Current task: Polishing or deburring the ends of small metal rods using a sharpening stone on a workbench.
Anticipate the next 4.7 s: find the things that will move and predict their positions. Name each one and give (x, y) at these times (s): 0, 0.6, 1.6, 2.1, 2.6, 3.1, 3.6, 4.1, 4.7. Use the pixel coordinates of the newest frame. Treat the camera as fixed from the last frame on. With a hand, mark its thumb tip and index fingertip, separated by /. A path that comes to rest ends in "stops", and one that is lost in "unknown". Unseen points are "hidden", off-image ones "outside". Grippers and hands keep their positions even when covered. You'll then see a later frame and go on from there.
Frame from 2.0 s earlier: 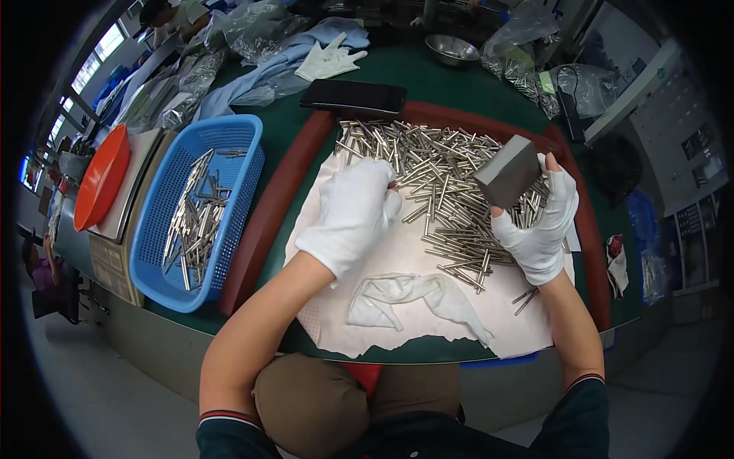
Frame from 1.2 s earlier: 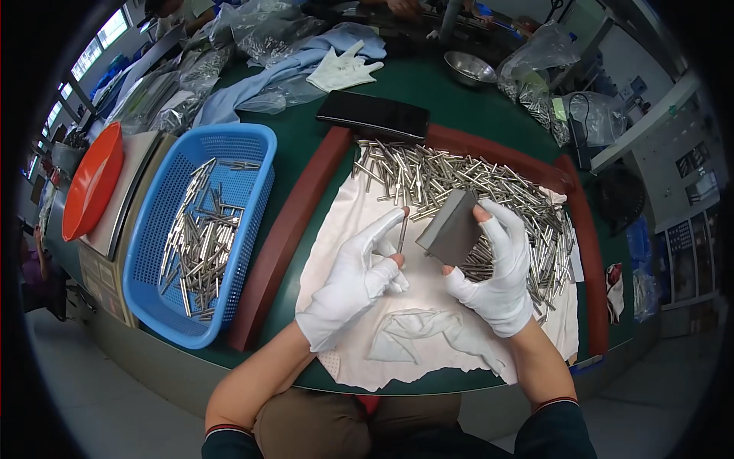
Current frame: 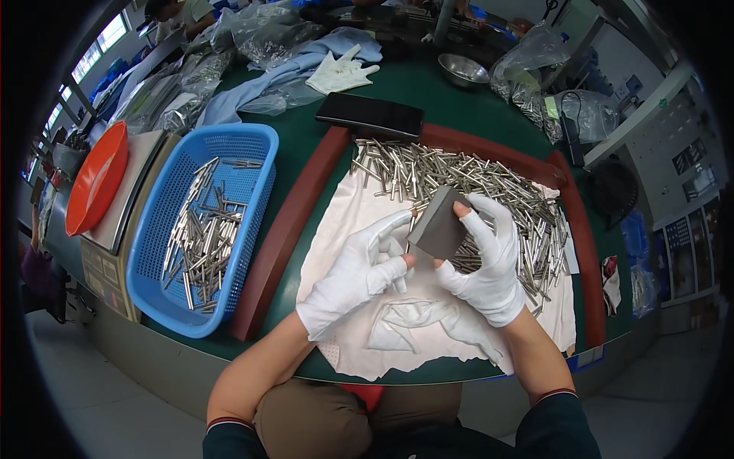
gray sharpening stone: (438, 224) (439, 229) (439, 229) (438, 233) (459, 222) (438, 228) (437, 228) (438, 230) (453, 228)
small metal rod: (411, 233) (412, 246) (412, 249) (413, 255) (410, 238) (410, 249) (414, 256) (416, 259) (411, 236)
left hand: (412, 261)/(409, 217) (417, 269)/(414, 229) (418, 268)/(414, 226) (421, 268)/(420, 225) (415, 264)/(409, 221) (415, 263)/(408, 222) (422, 268)/(415, 226) (425, 272)/(422, 229) (416, 260)/(416, 218)
right hand: (443, 260)/(456, 202) (446, 266)/(455, 206) (442, 267)/(455, 206) (443, 269)/(454, 212) (456, 259)/(476, 201) (440, 265)/(460, 207) (438, 265)/(461, 206) (440, 267)/(460, 207) (453, 262)/(478, 203)

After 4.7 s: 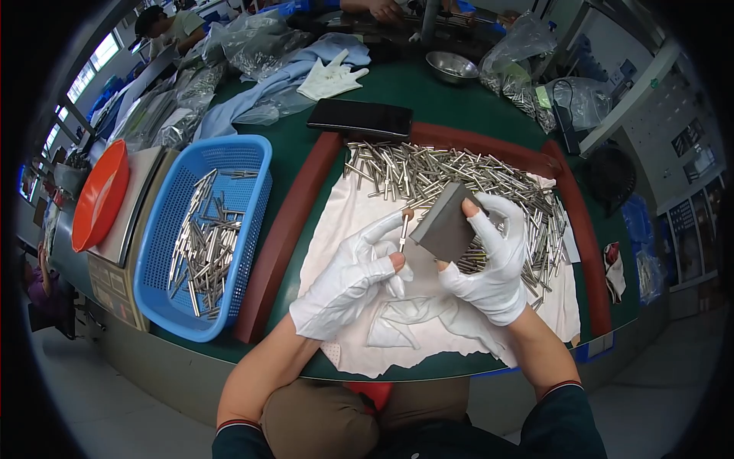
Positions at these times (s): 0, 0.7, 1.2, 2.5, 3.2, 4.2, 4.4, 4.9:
gray sharpening stone: (445, 224) (436, 228) (436, 231) (439, 232) (440, 226) (429, 230) (429, 229) (452, 217)
small metal rod: (404, 234) (406, 236) (408, 241) (396, 235) (398, 233) (410, 262) (408, 260) (397, 231)
left hand: (408, 257)/(409, 216) (408, 261)/(411, 222) (409, 264)/(413, 228) (399, 252)/(400, 220) (403, 253)/(404, 217) (415, 274)/(421, 245) (409, 268)/(419, 239) (401, 254)/(402, 214)
right hand: (448, 258)/(467, 197) (436, 262)/(450, 202) (435, 263)/(450, 206) (441, 263)/(454, 208) (439, 262)/(457, 201) (431, 267)/(443, 211) (432, 263)/(444, 208) (451, 252)/(470, 192)

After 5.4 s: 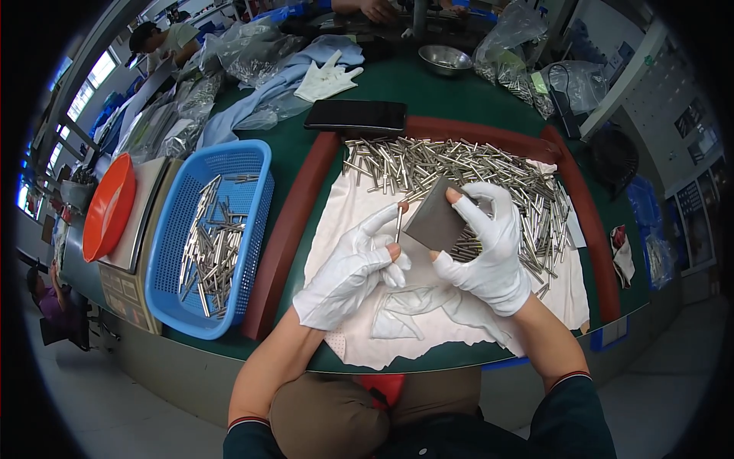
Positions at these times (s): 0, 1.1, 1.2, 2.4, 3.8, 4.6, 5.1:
gray sharpening stone: (437, 216) (441, 213) (439, 215) (464, 193) (478, 177) (485, 173) (494, 168)
small metal rod: (398, 225) (403, 230) (403, 231) (402, 227) (432, 303) (428, 297) (396, 275)
left hand: (402, 247)/(402, 209) (409, 257)/(403, 216) (409, 257)/(404, 216) (404, 251)/(407, 218) (420, 304)/(435, 292) (404, 303)/(407, 294) (368, 281)/(373, 272)
right hand: (444, 250)/(451, 190) (444, 252)/(455, 188) (444, 252)/(454, 189) (457, 227)/(486, 168) (476, 206)/(501, 155) (473, 203)/(506, 154) (481, 196)/(515, 151)

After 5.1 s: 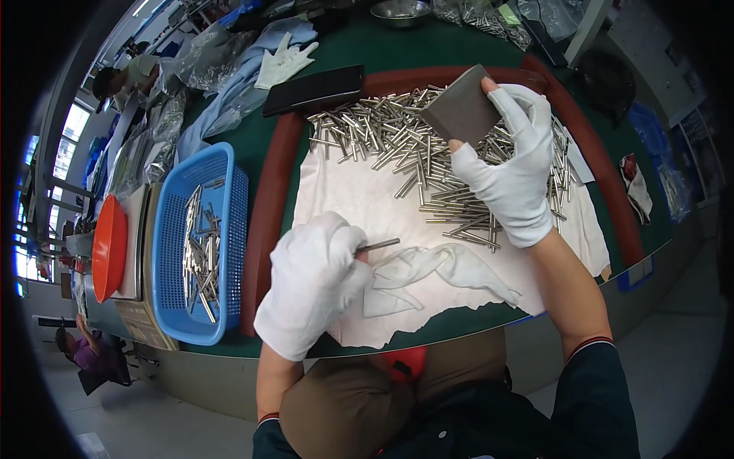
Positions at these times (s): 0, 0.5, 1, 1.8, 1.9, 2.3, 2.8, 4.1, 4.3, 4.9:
gray sharpening stone: (462, 107) (472, 99) (465, 101) (436, 137) (423, 150) (408, 173) (408, 177) (406, 184) stops
small metal rod: hidden hidden hidden (367, 185) (370, 187) (375, 193) (380, 196) (382, 205) stops
left hand: (350, 257)/(351, 247) (210, 240)/(203, 230) (416, 196)/(399, 195) (369, 210)/(367, 186) (375, 213)/(365, 177) (384, 223)/(371, 173) (387, 230)/(377, 176) (385, 231)/(385, 185) (384, 230)/(383, 183) (388, 234)/(387, 188)
right hand: (456, 141)/(480, 83) (469, 131)/(493, 74) (466, 135)/(489, 74) (439, 178)/(456, 102) (432, 193)/(439, 118) (425, 214)/(415, 141) (429, 214)/(412, 144) (426, 219)/(407, 155) stops

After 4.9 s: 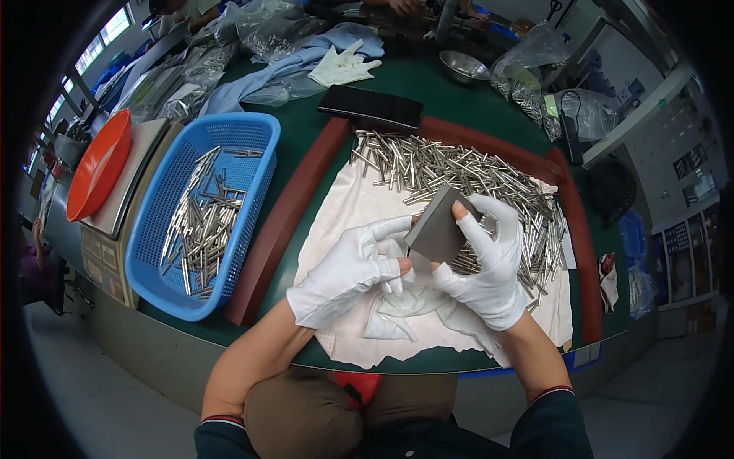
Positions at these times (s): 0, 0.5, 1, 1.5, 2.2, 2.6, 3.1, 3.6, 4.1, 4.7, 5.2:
small metal rod: (409, 240) (407, 244) (408, 240) (408, 241) (405, 237) (405, 229) (407, 238) (409, 241) (396, 223) (406, 233) (408, 233)
left hand: (413, 266)/(412, 224) (412, 265)/(409, 222) (403, 257)/(410, 219) (402, 256)/(410, 217) (404, 255)/(406, 216) (404, 253)/(409, 209) (407, 259)/(410, 219) (413, 261)/(412, 221) (403, 253)/(401, 212) (409, 259)/(408, 212) (408, 263)/(407, 215)
right hand: (442, 262)/(454, 202) (441, 263)/(450, 205) (443, 258)/(459, 199) (437, 260)/(460, 201) (437, 256)/(460, 199) (444, 259)/(467, 198) (438, 260)/(456, 207) (434, 258)/(455, 204) (447, 254)/(468, 198) stops

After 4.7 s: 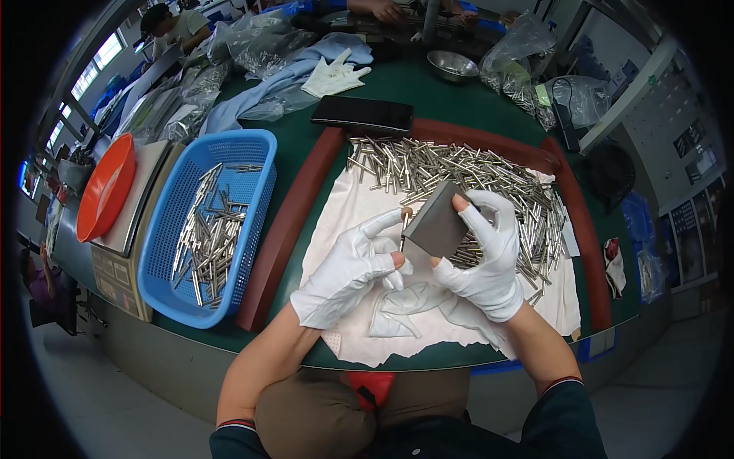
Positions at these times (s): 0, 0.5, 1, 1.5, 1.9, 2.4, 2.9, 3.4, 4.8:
small metal rod: (404, 233) (406, 233) (406, 244) (406, 254) (390, 220) (399, 227) (404, 241) stops
left hand: (406, 258)/(405, 213) (406, 261)/(405, 216) (410, 267)/(410, 224) (411, 268)/(414, 229) (395, 245)/(391, 198) (402, 254)/(401, 205) (406, 259)/(404, 214) stops

